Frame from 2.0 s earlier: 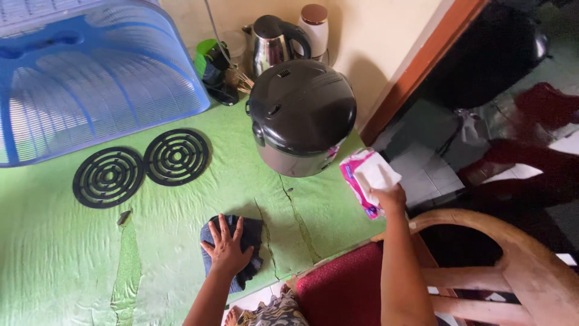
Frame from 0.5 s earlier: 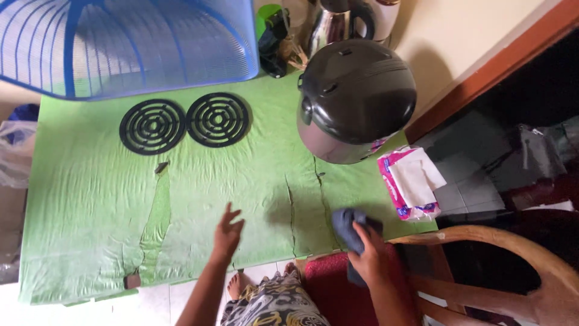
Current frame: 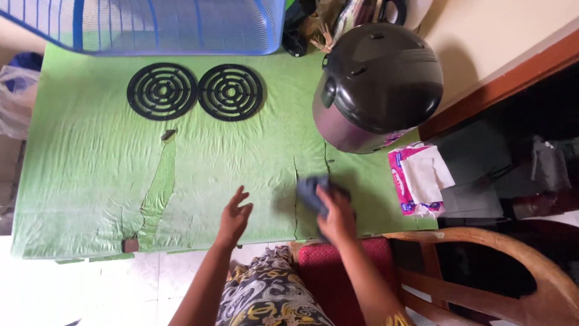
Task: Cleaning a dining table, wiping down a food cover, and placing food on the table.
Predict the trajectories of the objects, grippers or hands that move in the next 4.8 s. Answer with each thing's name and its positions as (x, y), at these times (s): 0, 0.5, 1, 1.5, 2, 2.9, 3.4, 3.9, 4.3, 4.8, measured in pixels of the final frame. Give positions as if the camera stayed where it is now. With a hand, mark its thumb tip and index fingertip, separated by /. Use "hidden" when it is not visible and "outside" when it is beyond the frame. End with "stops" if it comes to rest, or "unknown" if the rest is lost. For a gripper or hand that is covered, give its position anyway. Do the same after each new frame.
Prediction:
dark blue cleaning cloth: (321, 201) (275, 186) (183, 248) (130, 262) (81, 141) (133, 181) (210, 142) (243, 79) (213, 165) (211, 181)
blue plastic mesh food cover: (154, 18) (154, 18) (154, 18) (154, 18) (154, 18) (154, 18) outside outside (120, 75) (116, 90)
left hand: (252, 205)/(242, 186) (219, 226)/(213, 209) (121, 279)/(95, 270) (117, 272)/(123, 267) (52, 268)/(71, 262) (50, 198)/(19, 198) outside outside outside/(17, 112) outside/(15, 124)
right hand: (321, 216)/(319, 187) (272, 195)/(278, 168) (193, 252)/(184, 230) (147, 267)/(117, 251) (80, 153)/(58, 128) (134, 173)/(123, 166) (220, 156)/(224, 131) (234, 94)/(268, 39) (209, 178)/(209, 139) (207, 189)/(201, 154)

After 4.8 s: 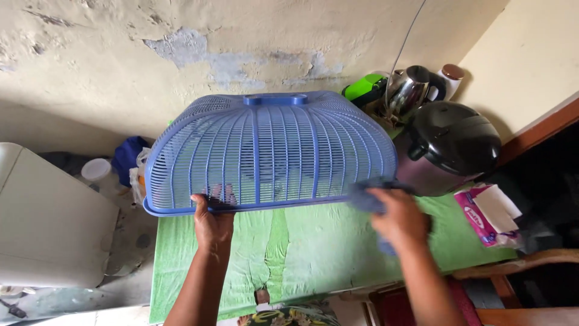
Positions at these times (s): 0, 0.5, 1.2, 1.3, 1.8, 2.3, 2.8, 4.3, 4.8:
dark blue cleaning cloth: (382, 206) (343, 199) (353, 202) (357, 198) (178, 207) (327, 158) (267, 193) (295, 128) (177, 182)
blue plastic mesh food cover: (271, 152) (267, 149) (267, 146) (274, 145) (284, 160) (266, 179) (268, 197) (276, 196) (276, 196)
left hand: (190, 195)/(205, 182) (184, 192)/(203, 179) (179, 194)/(197, 176) (186, 195)/(203, 178) (160, 240)/(191, 197) (187, 253)/(212, 246) (192, 282)/(211, 271) (245, 227)/(226, 206) (245, 226)/(225, 208)
right hand: (377, 214)/(371, 188) (340, 211)/(338, 185) (353, 212)/(346, 185) (351, 212)/(346, 186) (188, 225)/(150, 213) (327, 163)/(335, 140) (268, 203)/(255, 181) (294, 129)/(291, 114) (174, 186)/(158, 184)

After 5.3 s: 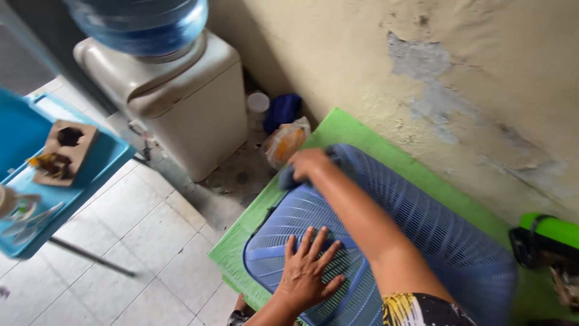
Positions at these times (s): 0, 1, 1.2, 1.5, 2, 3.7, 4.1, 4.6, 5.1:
dark blue cleaning cloth: (299, 172) outside outside outside outside (347, 153) (369, 172) (520, 291) outside
left hand: (342, 280)/(336, 244) (344, 274)/(351, 245) (328, 262)/(339, 249) (316, 256)/(323, 236) (326, 256)/(329, 233) (317, 266)/(322, 254) (328, 275)/(328, 244) (343, 273)/(347, 243) (343, 268)/(346, 240)
right hand: (302, 181)/(294, 175) outside/(534, 320) outside outside outside (342, 173)/(336, 147) (369, 192)/(361, 169) (514, 295)/(541, 278) outside

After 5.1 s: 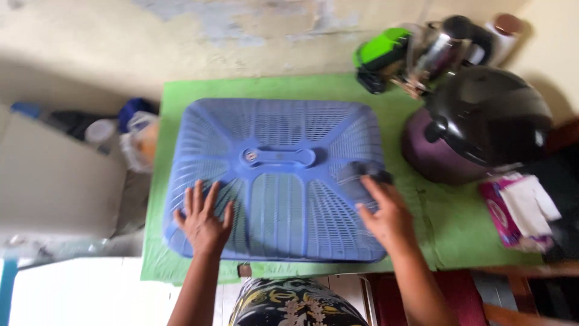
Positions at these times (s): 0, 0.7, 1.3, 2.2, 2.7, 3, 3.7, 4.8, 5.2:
dark blue cleaning cloth: (365, 184) (189, 212) (259, 184) (290, 141) (248, 145) (270, 175) (219, 224) (404, 219) (287, 181)
blue plastic mesh food cover: (276, 177) (276, 177) (276, 177) (276, 177) (276, 177) (276, 177) (276, 177) (284, 156) (294, 140)
left hand: (230, 204)/(214, 183) (153, 216)/(146, 196) (210, 230)/(190, 199) (206, 235)/(185, 203) (203, 234)/(182, 204) (205, 233)/(184, 204) (184, 237)/(183, 207) (167, 236)/(183, 229) (166, 222)/(185, 211)
right hand: (360, 205)/(365, 176) (195, 233)/(169, 212) (263, 190)/(258, 167) (293, 145)/(277, 131) (229, 168)/(234, 162) (272, 193)/(260, 181) (227, 249)/(207, 226) (404, 218)/(425, 210) (278, 210)/(280, 187)

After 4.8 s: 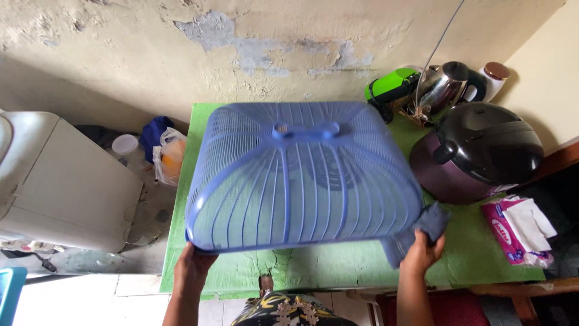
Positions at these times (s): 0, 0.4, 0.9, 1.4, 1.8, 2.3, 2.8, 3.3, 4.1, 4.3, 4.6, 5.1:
dark blue cleaning cloth: (419, 232) (324, 185) (187, 210) (418, 176) (401, 189) (407, 177) (255, 174) (277, 184) (302, 189) (303, 176) (307, 159) (404, 231)
blue plastic mesh food cover: (305, 172) (315, 157) (321, 154) (290, 157) (301, 148) (297, 144) (308, 92) (308, 70) (311, 68) (313, 67) (316, 73) (316, 73)
left hand: (190, 243)/(205, 237) (197, 226)/(214, 217) (187, 222)/(197, 206) (173, 210)/(185, 200) (185, 202)/(198, 192) (183, 201)/(195, 192) (179, 142)/(187, 146) (164, 77)/(174, 82) (137, 33)/(168, 37) (136, 37)/(173, 42) (198, 104)/(210, 107) (149, 231)/(151, 229)
right hand: (419, 230)/(438, 223) (313, 213)/(319, 189) (205, 248)/(165, 227) (408, 189)/(428, 170) (424, 181)/(410, 168) (430, 165)/(420, 155) (267, 159)/(254, 150) (273, 184)/(278, 164) (296, 186)/(305, 171) (298, 172)/(308, 159) (302, 155)/(308, 144) (398, 230)/(422, 215)

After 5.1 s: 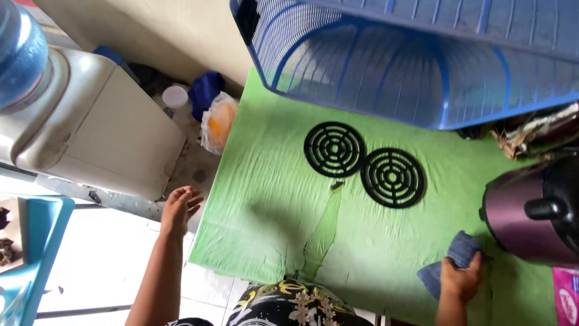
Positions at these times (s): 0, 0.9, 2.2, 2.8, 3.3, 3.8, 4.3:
dark blue cleaning cloth: (452, 261) (249, 167) (442, 229) (325, 214) (303, 307) (349, 284) (305, 195)
left hand: (191, 190)/(192, 188) (198, 218)/(194, 209) (291, 231)/(286, 207) (265, 264)/(247, 249) (251, 287)/(234, 275) (237, 325)/(220, 314) (256, 319)/(233, 303)
right hand: (445, 257)/(480, 251) (242, 175)/(241, 159) (434, 231)/(457, 215) (327, 219)/(327, 195) (306, 307)/(283, 295) (338, 296)/(337, 273) (299, 198)/(303, 174)

